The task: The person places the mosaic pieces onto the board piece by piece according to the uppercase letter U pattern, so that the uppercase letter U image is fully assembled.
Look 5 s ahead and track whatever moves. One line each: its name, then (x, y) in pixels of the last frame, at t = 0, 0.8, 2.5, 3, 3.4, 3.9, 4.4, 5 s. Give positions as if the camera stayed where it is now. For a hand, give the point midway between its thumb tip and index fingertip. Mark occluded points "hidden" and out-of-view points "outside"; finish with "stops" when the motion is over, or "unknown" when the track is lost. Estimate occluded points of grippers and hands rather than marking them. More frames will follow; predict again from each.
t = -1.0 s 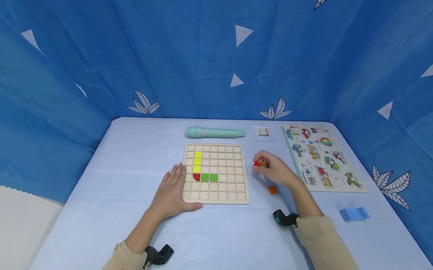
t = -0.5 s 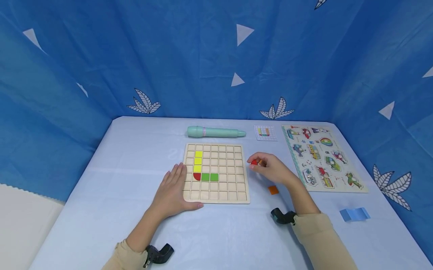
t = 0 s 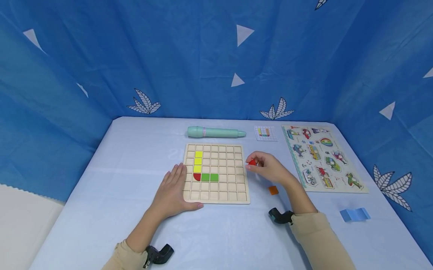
red quarter-circle mosaic piece: (252, 163) (245, 164) (248, 166) (249, 165) (244, 168) (244, 167) (243, 166) (231, 170)
right hand: (246, 166) (242, 167) (241, 170) (241, 169) (243, 166) (241, 170) (241, 171) (229, 172)

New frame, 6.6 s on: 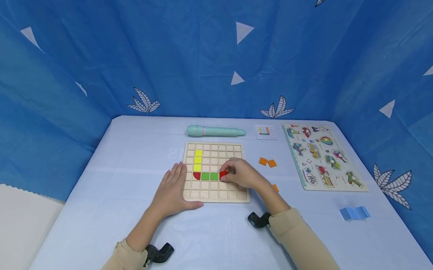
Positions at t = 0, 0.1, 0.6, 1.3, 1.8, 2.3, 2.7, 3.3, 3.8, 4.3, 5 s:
orange square mosaic piece: (263, 161) (263, 161) (263, 161) (263, 161) (263, 161) (263, 161) (263, 162) (263, 161) (263, 160) (263, 160) (244, 159)
right hand: (220, 178) (220, 178) (220, 179) (227, 172) (249, 161) (263, 157) (265, 157) (263, 159) (262, 160) (261, 161) (241, 160)

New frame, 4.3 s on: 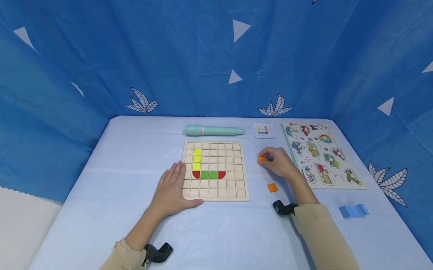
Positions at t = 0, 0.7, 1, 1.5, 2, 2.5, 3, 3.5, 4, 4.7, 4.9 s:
orange square mosaic piece: (262, 159) (242, 158) (231, 159) (222, 162) (222, 163) (221, 165) stops
right hand: (260, 160) (240, 159) (228, 161) (219, 165) (219, 166) (219, 167) (219, 167) (218, 168) (232, 161) (263, 158) (268, 159)

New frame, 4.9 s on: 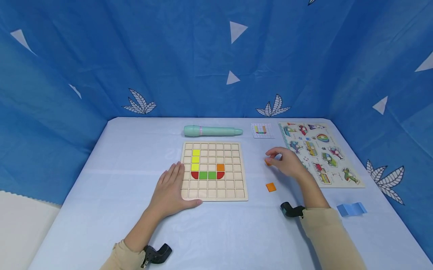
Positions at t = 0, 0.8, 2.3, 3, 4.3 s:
orange square mosaic piece: (269, 162) (268, 161) (260, 158) (232, 154) (220, 157)
right hand: (267, 159) (269, 161) (258, 160) (230, 156) (218, 159)

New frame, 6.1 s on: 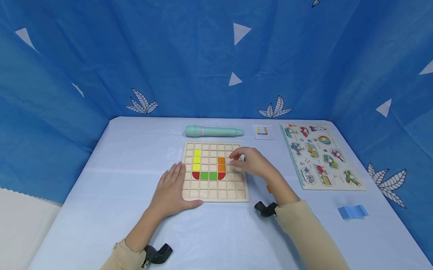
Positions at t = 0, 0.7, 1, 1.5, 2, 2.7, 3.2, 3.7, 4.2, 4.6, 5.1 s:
orange square mosaic piece: (269, 189) (269, 189) (269, 189) (269, 189) (271, 189) (271, 188) (274, 187) (269, 179) (263, 165) (257, 158) (244, 151)
right hand: (230, 162) (265, 174) (272, 180) (273, 184) (272, 187) (272, 191) (273, 191) (268, 180) (262, 167) (256, 158) (243, 151)

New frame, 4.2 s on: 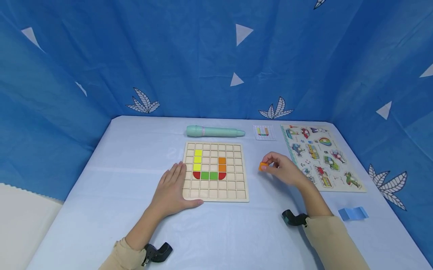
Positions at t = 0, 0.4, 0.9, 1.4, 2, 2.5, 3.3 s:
orange square mosaic piece: (263, 166) (257, 158) (245, 151) (231, 149) (223, 151) stops
right hand: (262, 167) (257, 159) (243, 152) (229, 150) (220, 151) stops

